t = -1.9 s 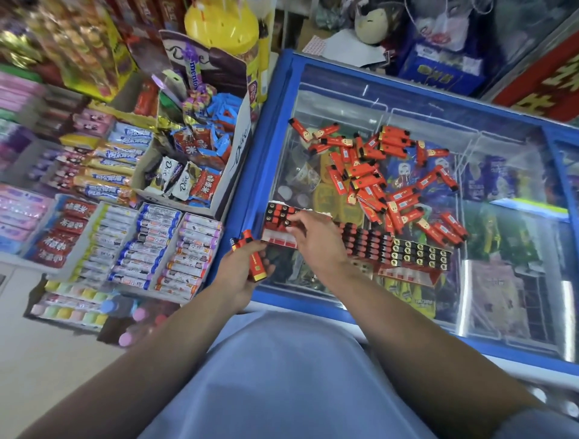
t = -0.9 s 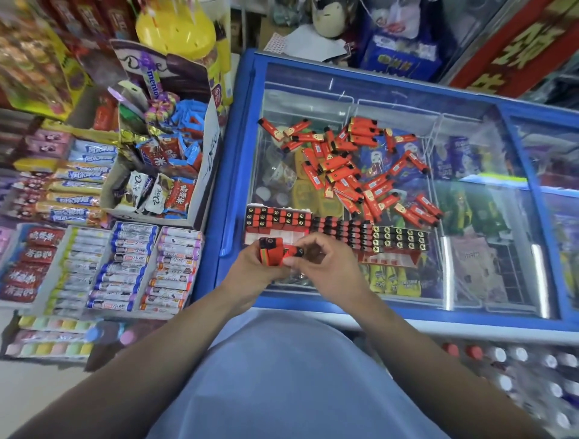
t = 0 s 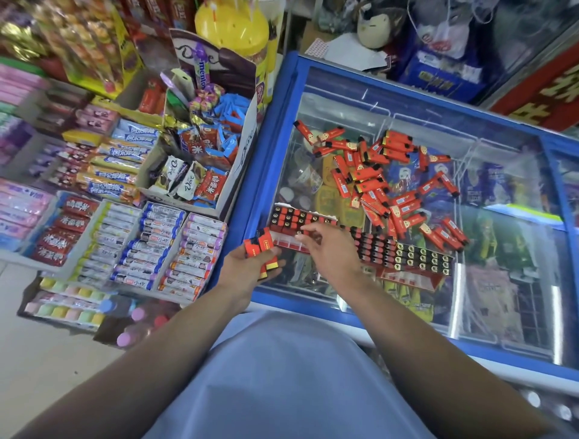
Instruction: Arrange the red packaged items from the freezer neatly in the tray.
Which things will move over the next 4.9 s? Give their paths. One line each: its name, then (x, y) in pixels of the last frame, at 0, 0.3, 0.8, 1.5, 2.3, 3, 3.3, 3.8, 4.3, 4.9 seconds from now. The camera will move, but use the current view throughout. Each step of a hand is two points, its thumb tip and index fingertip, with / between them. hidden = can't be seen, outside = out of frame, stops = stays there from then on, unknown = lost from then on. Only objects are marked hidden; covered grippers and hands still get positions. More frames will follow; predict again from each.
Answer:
first bunch of red lighters: (262, 253) (267, 251) (278, 249) (279, 247) (304, 271) (331, 235) (330, 235) hidden hidden hidden
second bunch of red lighters: hidden hidden hidden hidden hidden hidden hidden (380, 205) (389, 216) (393, 209)
left hand: (277, 250)/(274, 248) (276, 245)/(279, 243) (287, 248)/(289, 244) (293, 253)/(286, 250) (309, 267)/(314, 281) (295, 270)/(310, 221) (308, 262)/(310, 220) (365, 214)/(373, 161) (370, 215)/(395, 182) (373, 200)/(389, 186)
right hand: (299, 233)/(302, 225) (302, 225)/(305, 221) (303, 223)/(303, 222) (320, 242)/(318, 234) (317, 278)/(316, 263) (332, 238)/(330, 232) (328, 236)/(327, 228) (415, 238)/(411, 221) (405, 228)/(409, 201) (406, 226)/(409, 209)

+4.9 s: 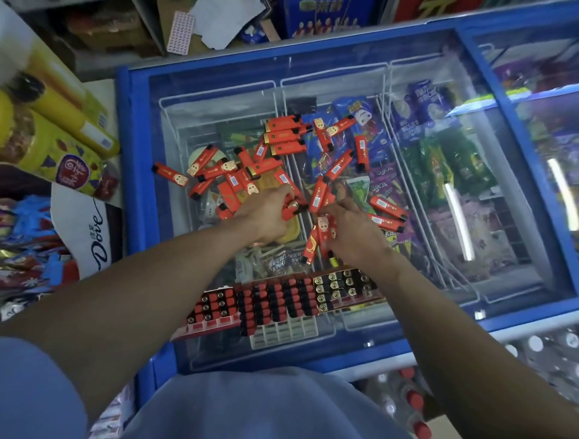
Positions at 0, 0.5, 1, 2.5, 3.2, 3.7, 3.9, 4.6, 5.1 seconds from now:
second bunch of red lighters: (306, 222) (246, 297) (197, 377) (197, 397) (202, 413) (216, 410) (209, 398) (226, 392) (235, 397)
red lighter: hidden hidden (279, 344) (280, 360) (286, 331) hidden hidden hidden hidden
red lighter: hidden hidden hidden hidden hidden hidden (263, 383) (346, 301) hidden
left hand: (277, 225)/(291, 196) (274, 308)/(275, 272) (207, 383)/(223, 346) (221, 381)/(216, 360) (207, 401)/(226, 371) (247, 406)/(238, 368) (217, 373)/(227, 363) (238, 376)/(243, 355) (259, 388)/(255, 358)
right hand: (326, 239)/(324, 213) (268, 262)/(266, 262) (272, 354)/(273, 344) (287, 346)/(293, 346) (282, 329)/(298, 329) (212, 395)/(225, 386) (255, 363)/(267, 357) (345, 309)/(345, 290) (262, 370)/(265, 341)

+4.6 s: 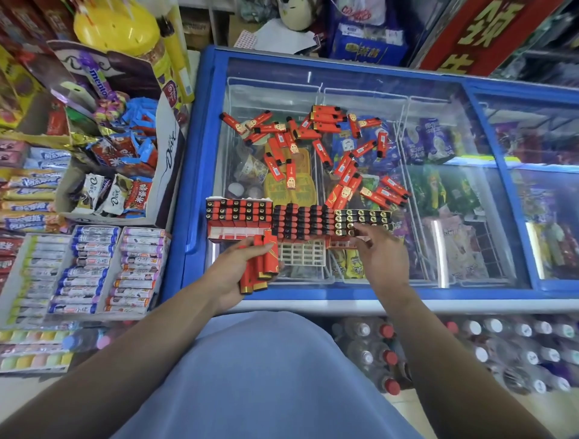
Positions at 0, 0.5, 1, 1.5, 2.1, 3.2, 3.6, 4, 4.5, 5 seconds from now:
second bunch of red lighters: (259, 263) (267, 264) (259, 264) (259, 265) (262, 271) (224, 267) (199, 259) (189, 253) (187, 245) (199, 262)
red lighter: hidden (288, 258) (379, 233) (365, 233) hidden hidden hidden hidden hidden hidden
red lighter: hidden hidden hidden hidden (285, 254) (274, 243) (224, 226) (213, 226) hidden hidden
red lighter: hidden hidden hidden hidden hidden hidden hidden hidden (192, 234) (238, 236)
left hand: (275, 245)/(276, 240) (291, 254)/(288, 239) (279, 247)/(277, 244) (275, 250)/(275, 245) (283, 249)/(288, 244) (233, 236)/(238, 240) (193, 246)/(201, 241) (185, 238)/(194, 239) (195, 235)/(195, 230) (202, 250)/(203, 241)
right hand: (355, 238)/(357, 225) (299, 235)/(300, 226) (371, 240)/(377, 233) (366, 239)/(365, 226) (297, 241)/(297, 236) (267, 243)/(276, 236) (218, 229)/(223, 219) (210, 226)/(212, 215) (213, 220)/(214, 213) (242, 231)/(242, 217)

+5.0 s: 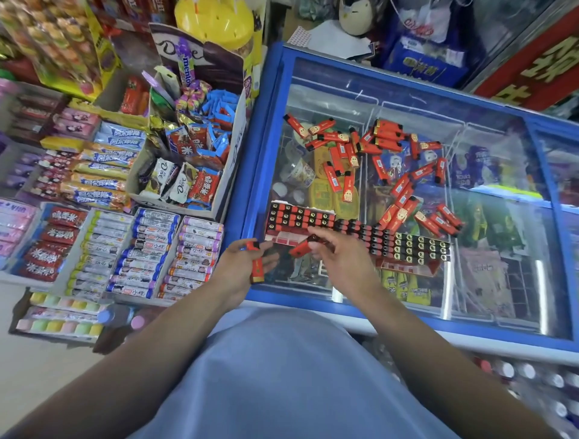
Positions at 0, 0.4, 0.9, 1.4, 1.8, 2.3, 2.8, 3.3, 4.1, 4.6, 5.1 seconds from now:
second bunch of red lighters: (256, 263) (253, 261) (283, 269) (313, 233) (304, 233) (300, 232) hidden hidden hidden hidden hidden
third bunch of red lighters: (421, 215) (421, 215) (421, 215) (421, 215) (421, 215) (421, 215) (421, 215) (424, 216) (411, 193) (402, 191) (398, 177)
red lighter: (303, 246) (289, 231) hidden hidden hidden hidden hidden hidden hidden hidden hidden
left hand: (262, 252)/(261, 242) (257, 239)/(260, 236) (283, 278)/(302, 245) (274, 257)/(284, 218) (275, 273)/(285, 220) (277, 273)/(287, 220) (334, 199)/(332, 172) (403, 227)/(388, 193) (404, 193)/(385, 166) (406, 186)/(392, 189) (424, 165)/(405, 173)
right hand: (310, 242)/(308, 227) (289, 235)/(288, 225) (291, 264)/(283, 247) (307, 238)/(310, 229) (301, 236)/(304, 226) (300, 236)/(299, 226) (382, 203)/(379, 200) (416, 237)/(441, 216) (414, 203)/(420, 198) (401, 203)/(405, 201) (400, 191)/(392, 187)

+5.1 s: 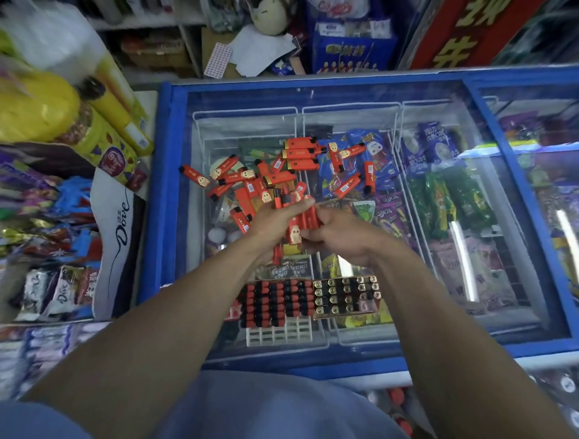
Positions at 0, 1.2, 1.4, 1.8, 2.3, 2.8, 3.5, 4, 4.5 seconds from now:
third bunch of red lighters: (296, 220) (201, 374) (203, 377) (207, 371) (205, 365) (217, 349) (221, 356) (217, 357) (194, 351)
red lighter: hidden hidden hidden hidden (212, 384) (323, 335) (314, 321) hidden hidden
left hand: (318, 200)/(308, 209) (212, 332)/(209, 342) (212, 334)/(213, 343) (214, 334)/(220, 332) (214, 328)/(219, 336) (231, 333)/(234, 320) (235, 341)/(236, 326) (237, 340)/(236, 333) (207, 336)/(211, 326)
right hand: (302, 235)/(295, 232) (293, 330)/(295, 321) (293, 327)/(294, 313) (293, 322)/(300, 312) (214, 403)/(239, 397) (317, 338)/(320, 329) (310, 325)/(311, 312) (232, 370)/(236, 371) (256, 339)/(253, 320)

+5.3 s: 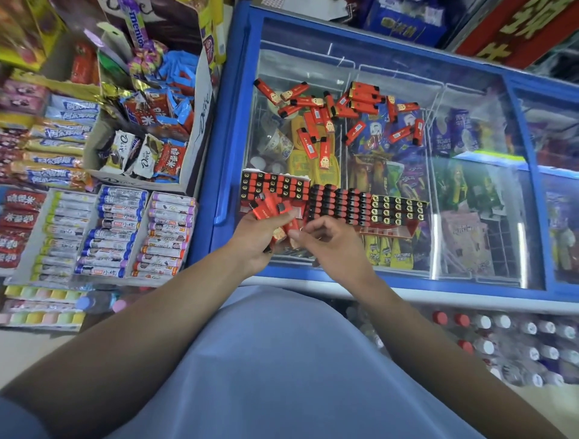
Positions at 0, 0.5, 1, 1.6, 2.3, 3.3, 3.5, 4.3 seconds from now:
third bunch of red lighters: (274, 217) (286, 220) (281, 224) (286, 227) (294, 228) (290, 242) stops
red lighter: (293, 230) (327, 242) (325, 224) (327, 223) hidden hidden hidden hidden
red lighter: hidden hidden hidden hidden hidden hidden (294, 239) (350, 246)
left hand: (298, 215)/(292, 210) (305, 224)/(301, 221) (295, 225)/(295, 220) (299, 227)/(298, 220) (311, 225)/(313, 218) (302, 230)/(308, 230) (298, 233)/(309, 230) (306, 232)/(307, 232)
right hand: (293, 230)/(302, 235) (322, 245)/(317, 221) (330, 225)/(330, 219) (328, 228)/(329, 221) (309, 250)/(311, 215) (342, 226)/(343, 218) (340, 231)/(343, 224) (358, 237)/(364, 235)

